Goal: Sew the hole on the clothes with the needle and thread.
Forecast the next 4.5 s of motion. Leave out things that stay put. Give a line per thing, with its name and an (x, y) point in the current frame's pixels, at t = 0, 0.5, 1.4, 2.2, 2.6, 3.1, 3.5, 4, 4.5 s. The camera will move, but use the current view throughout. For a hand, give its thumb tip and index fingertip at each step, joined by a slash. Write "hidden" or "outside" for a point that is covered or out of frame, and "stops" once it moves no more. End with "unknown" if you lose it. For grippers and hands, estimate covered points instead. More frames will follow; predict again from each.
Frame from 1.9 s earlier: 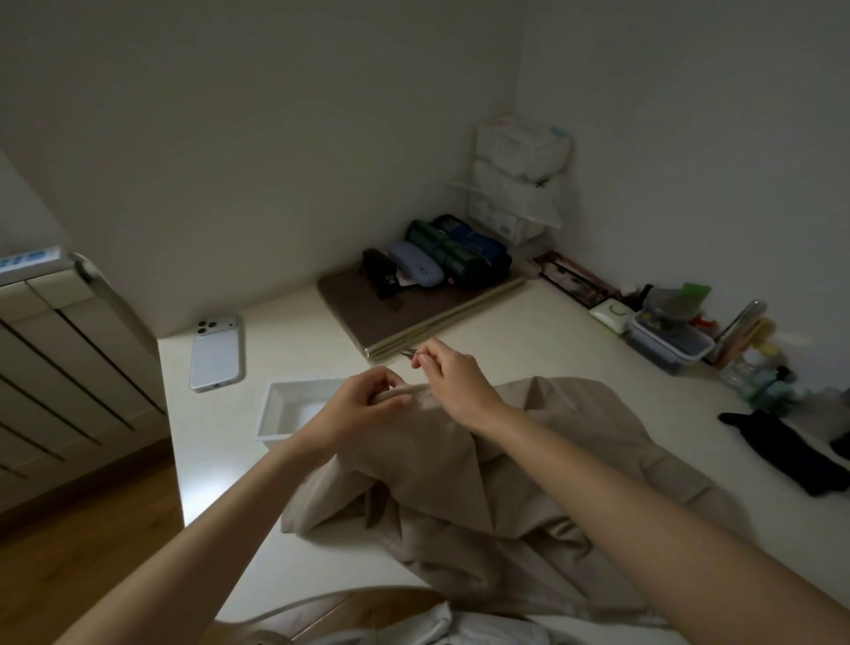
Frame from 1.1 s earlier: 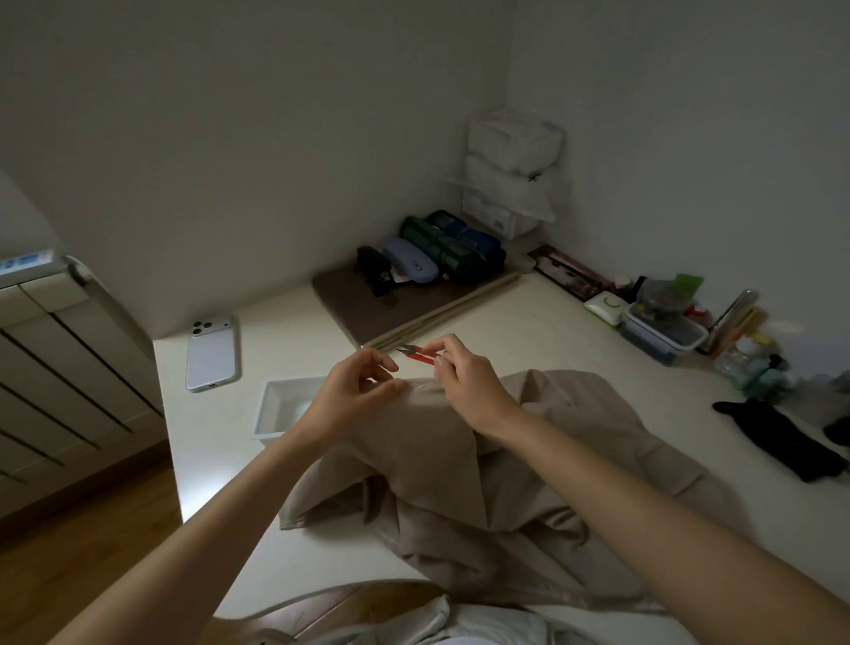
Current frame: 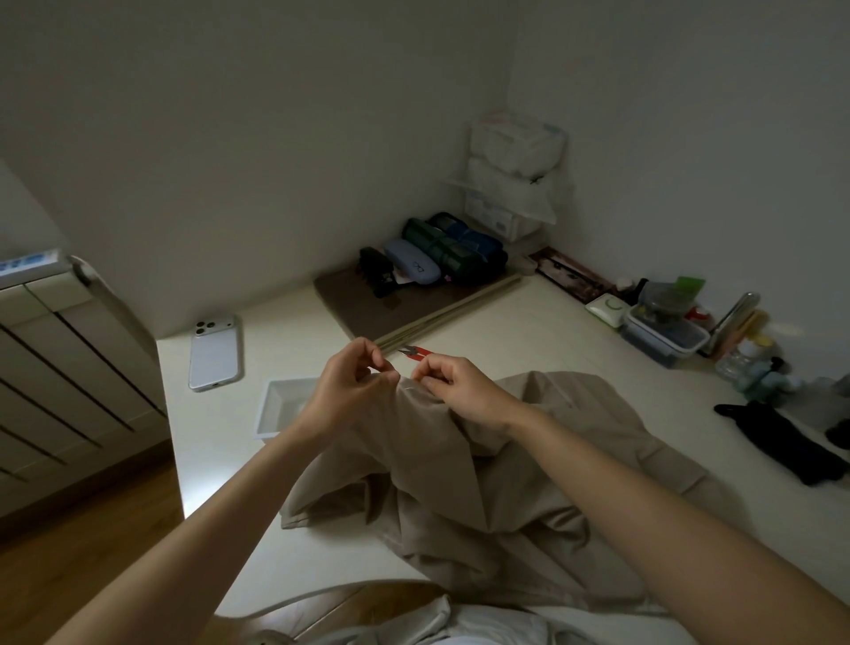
sewing needle with white thread: (408, 379) (411, 368) (405, 353) (429, 336) (448, 344) (408, 347) (437, 340) (468, 421) (418, 349)
left hand: (397, 372)/(383, 369) (407, 366)/(414, 379) (393, 348)/(403, 359) (375, 348)/(379, 355) (378, 343)/(382, 352) (394, 340)/(396, 350) (380, 337)/(383, 345) (371, 333)/(375, 341) (396, 339)/(403, 345)
right hand: (416, 377)/(406, 381) (416, 369)/(404, 374) (412, 348)/(402, 340) (425, 343)/(414, 356) (434, 357)/(439, 358) (407, 348)/(412, 361) (432, 349)/(441, 374) (457, 425)/(468, 440) (409, 357)/(412, 353)

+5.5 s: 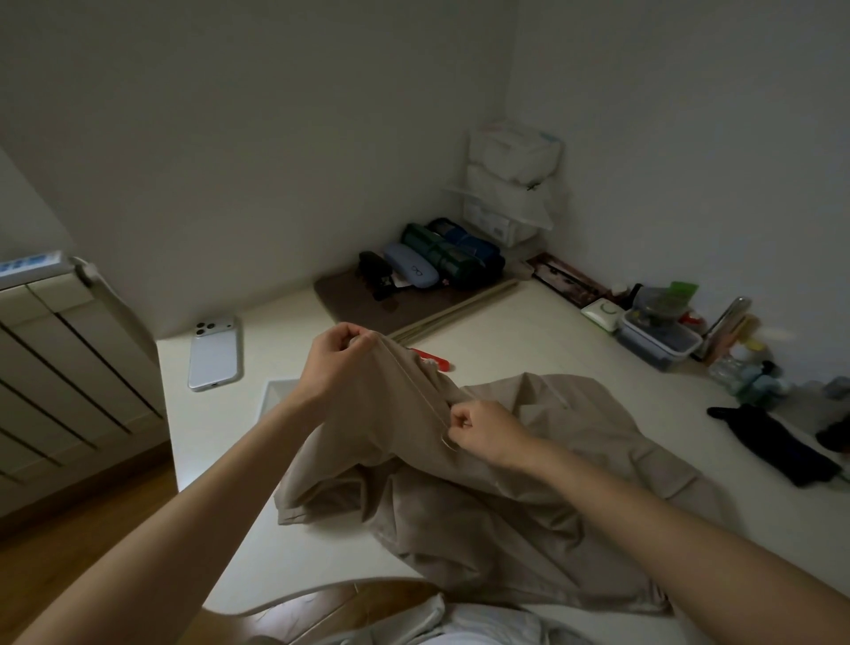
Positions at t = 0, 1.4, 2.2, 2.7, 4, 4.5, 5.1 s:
sewing needle with white thread: (449, 410) (429, 344) (419, 364) (407, 356) (410, 347) (400, 322) (399, 329)
left hand: (372, 329)/(375, 336) (406, 359)/(407, 372) (394, 352)/(396, 358) (400, 361)/(402, 362) (412, 352)/(411, 356) (406, 345)/(412, 354) (405, 356)/(409, 364)
right hand: (446, 427)/(455, 439) (418, 351)/(433, 371) (422, 365)/(424, 371) (413, 362)/(413, 367) (416, 354)/(417, 368) (411, 366)/(409, 373) (403, 338)/(400, 343)

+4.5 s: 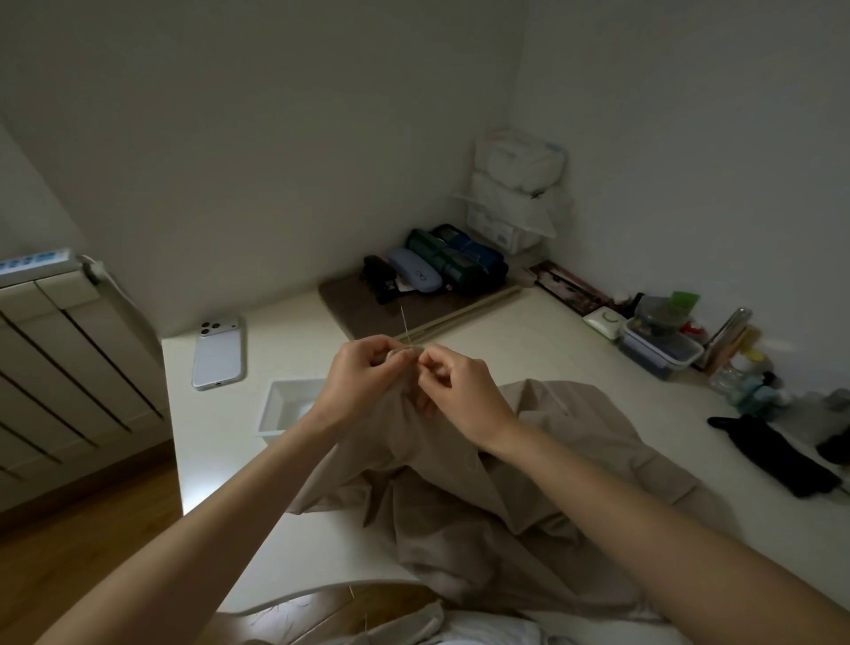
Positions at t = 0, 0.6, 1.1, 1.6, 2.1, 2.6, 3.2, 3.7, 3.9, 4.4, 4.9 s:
beige garment: (489, 487) (487, 487) (481, 494) (482, 485) (482, 485) (482, 485) (482, 485) (482, 485) (482, 485) (478, 471) (477, 475)
sewing needle with white thread: (405, 324) (404, 331) (445, 287) (456, 288) (474, 283) (445, 294) (483, 330) (460, 323) (453, 323) (405, 340) (386, 357)
left hand: (411, 348)/(417, 356) (409, 359)/(414, 366) (402, 409)/(406, 394) (425, 328)/(438, 335) (398, 288)/(413, 302) (416, 307)/(421, 321) (417, 294)/(421, 310) (351, 303)/(356, 310) (339, 313)/(344, 319) (372, 363)/(365, 374) (372, 381)/(353, 395)
right hand: (415, 368)/(413, 376) (407, 340)/(404, 346) (439, 294)/(426, 305) (453, 294)/(440, 302) (477, 293)/(458, 297) (428, 303)/(426, 322) (474, 343)/(474, 351) (450, 320)/(443, 335) (444, 321)/(436, 337) (412, 339)/(396, 356) (392, 355)/(381, 375)

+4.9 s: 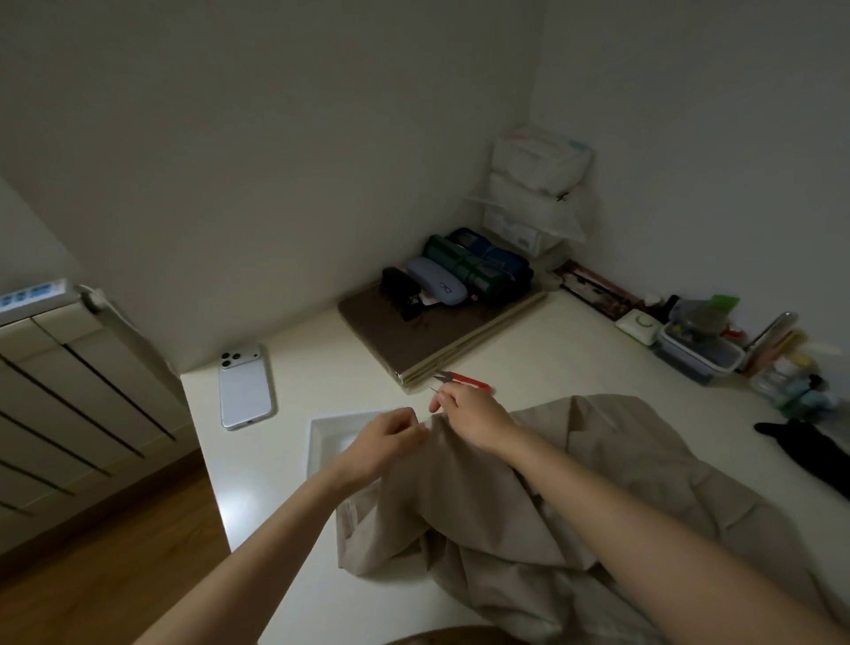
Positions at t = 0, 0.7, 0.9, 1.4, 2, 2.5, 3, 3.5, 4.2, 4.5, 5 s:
beige garment: (542, 512) (530, 511) (528, 511) (530, 509) (526, 510) (523, 510) (516, 508) stops
sewing needle with white thread: (434, 391) (463, 362) (457, 366) (452, 392) (452, 377) (446, 380) (430, 395) (423, 397) (426, 387) (427, 386) (458, 373)
left hand: (429, 424)/(413, 442) (417, 402)/(407, 406) (428, 402)/(425, 407) (426, 400)/(420, 402) (410, 400)/(407, 409) (405, 388)/(413, 405) (412, 385)/(411, 397) (417, 391)/(417, 404) (417, 386)/(425, 399) (415, 383)/(425, 396) (407, 376)/(416, 394)
right hand: (442, 390)/(430, 410) (465, 363)/(456, 378) (459, 369)/(450, 375) (468, 390)/(457, 391) (456, 379)/(453, 381) (452, 381)/(449, 386) (440, 394)/(437, 399) (429, 399)/(423, 405) (425, 394)/(422, 398) (430, 390)/(424, 391) (461, 369)/(453, 375)

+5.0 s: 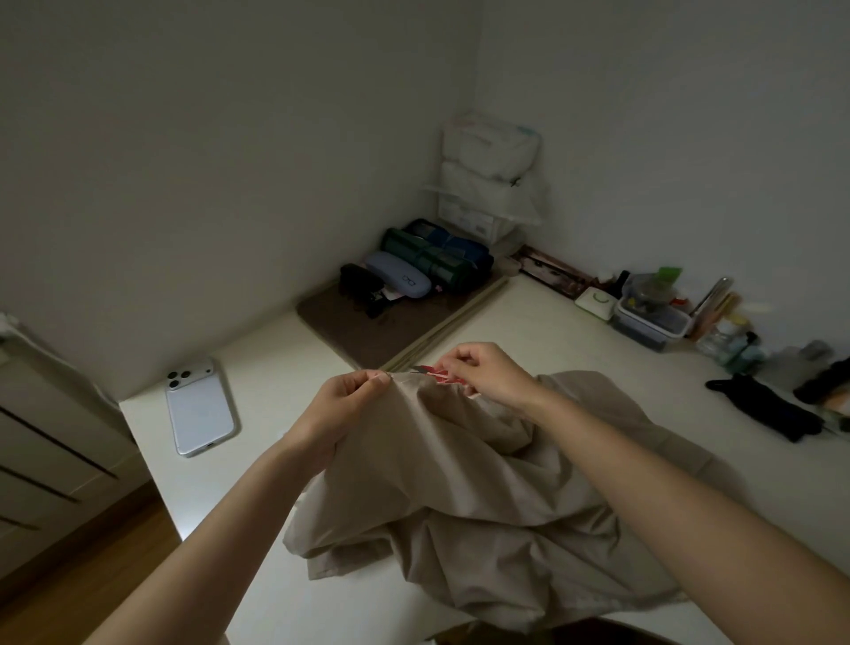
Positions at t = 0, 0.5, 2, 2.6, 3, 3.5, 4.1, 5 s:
sewing needle with white thread: (438, 364) (396, 368) (413, 437) (399, 377) (405, 419) (419, 430) (408, 398) (424, 372)
left hand: (388, 373)/(399, 390) (393, 371)/(401, 387) (370, 363)/(379, 374) (385, 366)/(394, 374) (373, 364)/(385, 371) (378, 360)/(387, 366) (377, 361)/(389, 365) (390, 368)/(395, 382)
right hand: (442, 360)/(433, 367) (387, 370)/(390, 373) (400, 440)/(405, 457) (385, 381)/(393, 382) (391, 421)/(395, 437) (410, 441)/(409, 439) (395, 401)/(406, 413) (416, 375)/(424, 390)

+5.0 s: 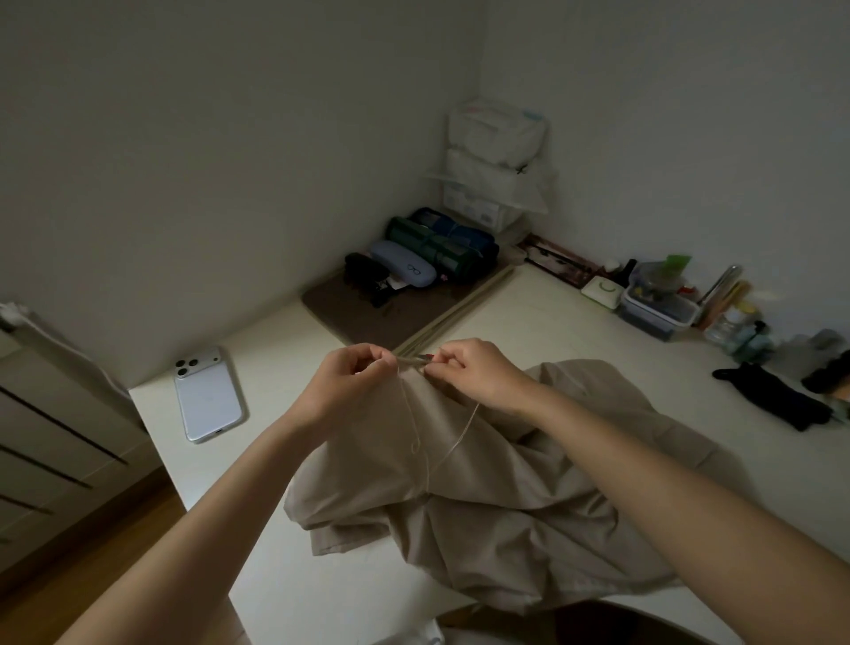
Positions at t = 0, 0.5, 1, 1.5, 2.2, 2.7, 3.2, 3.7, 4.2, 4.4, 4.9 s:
sewing needle with white thread: (430, 359) (451, 359) (453, 358) (462, 364) (439, 362) (416, 365) (408, 358) (392, 355) (393, 331) (388, 332) (375, 325)
left hand: (396, 355)/(401, 369) (400, 380)/(390, 377) (395, 370)/(390, 378) (408, 373)/(411, 386) (400, 364)/(405, 368) (401, 363)/(404, 367) (402, 362)/(404, 363) (389, 358)/(392, 363) (403, 347)/(412, 356) (402, 347)/(411, 361) (387, 342)/(394, 352)
right hand: (422, 362)/(430, 377) (446, 364)/(449, 377) (448, 363)/(454, 377) (454, 368)/(461, 384) (454, 364)/(441, 371) (422, 371)/(419, 373) (410, 355)/(413, 368) (399, 381)/(393, 370) (409, 345)/(420, 366) (408, 353)/(410, 368) (396, 389)/(401, 389)

